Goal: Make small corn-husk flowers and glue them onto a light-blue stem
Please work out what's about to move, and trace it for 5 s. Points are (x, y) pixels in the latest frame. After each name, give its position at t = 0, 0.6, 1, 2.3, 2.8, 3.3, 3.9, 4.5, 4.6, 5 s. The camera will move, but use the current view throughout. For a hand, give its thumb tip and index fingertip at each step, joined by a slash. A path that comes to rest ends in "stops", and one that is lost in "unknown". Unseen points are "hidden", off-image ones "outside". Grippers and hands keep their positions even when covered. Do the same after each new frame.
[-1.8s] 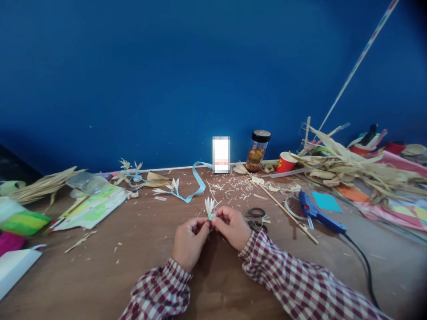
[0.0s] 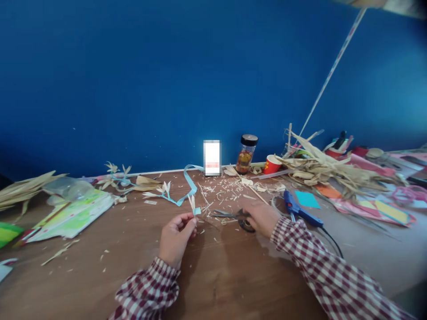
small corn-husk flower on a stem: (193, 204) (191, 203) (192, 205) (189, 204) (193, 204) (186, 201) (181, 203) stops
black-handled scissors: (239, 218) (248, 212) (255, 207) (224, 208) (218, 215) (217, 225) (208, 228) stops

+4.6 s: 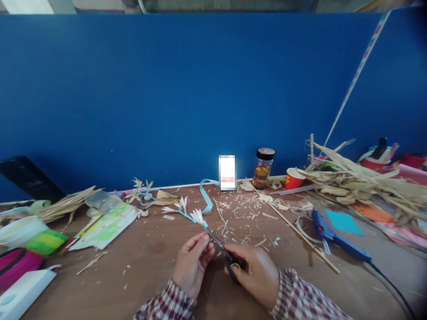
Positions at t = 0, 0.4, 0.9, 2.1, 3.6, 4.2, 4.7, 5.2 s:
small corn-husk flower on a stem: (199, 219) (197, 220) (198, 222) (197, 219) (217, 228) (225, 226) stops
black-handled scissors: (224, 251) (224, 252) (226, 254) (232, 252) (254, 235) stops
left hand: (207, 238)/(206, 235) (208, 238)/(206, 235) (211, 237)/(208, 236) (209, 235)/(206, 234) (225, 249)/(224, 247) (227, 250)/(227, 251) stops
right hand: (234, 267)/(220, 251) (233, 268)/(219, 250) (231, 267)/(217, 250) (234, 258)/(228, 242) (222, 246)/(222, 240) (224, 244)/(226, 241) (226, 239)/(225, 244) (227, 243)/(226, 245)

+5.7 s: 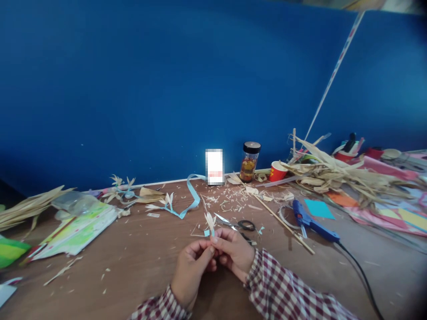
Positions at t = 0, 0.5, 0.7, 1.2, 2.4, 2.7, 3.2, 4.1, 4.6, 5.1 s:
small corn-husk flower on a stem: (211, 223) (215, 227) (214, 226) (214, 227) (209, 222) (210, 222) (209, 223) (197, 219) (203, 217) (200, 219)
blue hot glue gun: (309, 221) (309, 221) (309, 221) (309, 221) (309, 221) (309, 221) (309, 221) (309, 219) (309, 209) (320, 200)
left hand: (215, 247)/(215, 250) (216, 249)/(217, 258) (216, 249)/(217, 258) (215, 250)/(216, 258) (214, 245)/(216, 247) (216, 246)/(217, 248) (215, 246)/(216, 247) (208, 241)/(203, 235) stops
right hand: (212, 238)/(214, 241) (211, 238)/(215, 243) (211, 240)/(211, 237) (211, 239)/(209, 237) (212, 237)/(211, 234) (212, 235)/(213, 236) (212, 236)/(213, 238) (313, 230)/(308, 220) (324, 222)/(318, 210) (332, 207)/(328, 200)

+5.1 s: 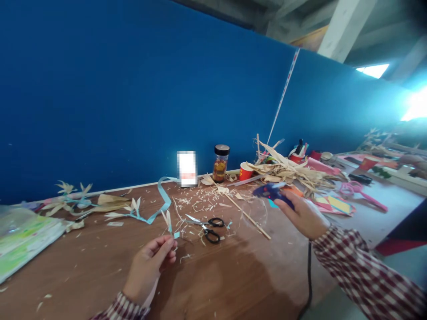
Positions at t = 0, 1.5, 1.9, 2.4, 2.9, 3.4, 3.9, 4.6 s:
blue hot glue gun: (272, 194) (280, 201) (300, 194) (203, 222) (193, 227) stops
thin tape roll ring: (254, 213) (264, 227) (274, 222) stops
left hand: (176, 241)/(174, 239) (178, 243)/(175, 239) (178, 244)/(175, 239) (170, 238)/(170, 242) (169, 237)/(169, 242) stops
right hand: (279, 199)/(278, 193) (277, 215)/(281, 205) (290, 204)/(300, 198) (210, 236)/(206, 233) (203, 237)/(200, 248) (201, 240)/(193, 244) (200, 241)/(195, 248) (202, 241)/(201, 255)

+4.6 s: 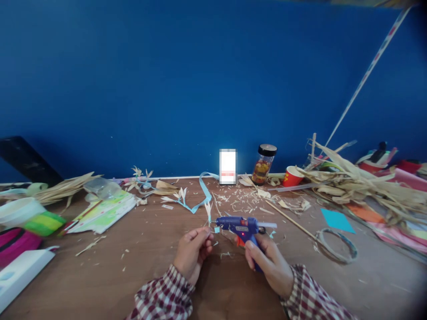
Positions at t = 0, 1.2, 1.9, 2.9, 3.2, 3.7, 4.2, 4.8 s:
small corn-husk flower on a stem: (209, 212) (208, 211) (207, 209) (209, 209) (204, 209) (203, 210) (214, 213) (230, 225)
blue hot glue gun: (243, 229) (244, 230) (242, 230) (242, 229) (242, 230) (243, 230) (253, 213) (244, 203)
left hand: (211, 228)/(211, 231) (211, 228)/(211, 229) (211, 229)/(210, 230) (210, 228)/(210, 233) (211, 227)/(211, 234) (212, 228)/(213, 232) (219, 235)/(219, 240) (226, 248)/(227, 255)
right hand: (247, 243)/(245, 257) (250, 242)/(245, 254) (248, 243)/(244, 257) (248, 244)/(240, 250) (248, 244)/(239, 248) (248, 244)/(239, 248) (246, 233)/(251, 220) (235, 220)/(239, 215)

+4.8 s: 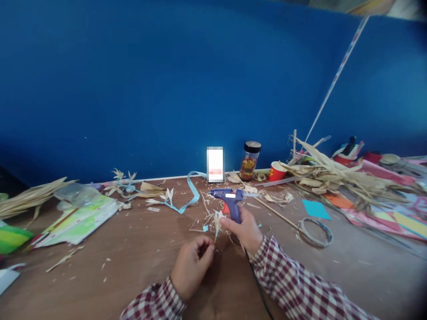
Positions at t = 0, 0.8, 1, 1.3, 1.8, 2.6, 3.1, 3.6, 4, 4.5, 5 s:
small corn-husk flower on a stem: (218, 222) (220, 219) (220, 219) (219, 218) (196, 208) (196, 209) (197, 209) stops
blue hot glue gun: (230, 200) (236, 200) (236, 200) (236, 200) (239, 212) (229, 225) stops
left hand: (214, 245)/(215, 253) (213, 242)/(214, 239) (214, 241)/(214, 236) (213, 239)/(213, 241) (196, 225)/(197, 229) (195, 225)/(196, 228) (194, 225)/(195, 227) (196, 226)/(196, 229) stops
right hand: (222, 218)/(226, 212) (225, 215)/(230, 212) (226, 214)/(230, 213) (226, 214)/(229, 213) (245, 215)/(240, 230) (234, 230)/(224, 236) stops

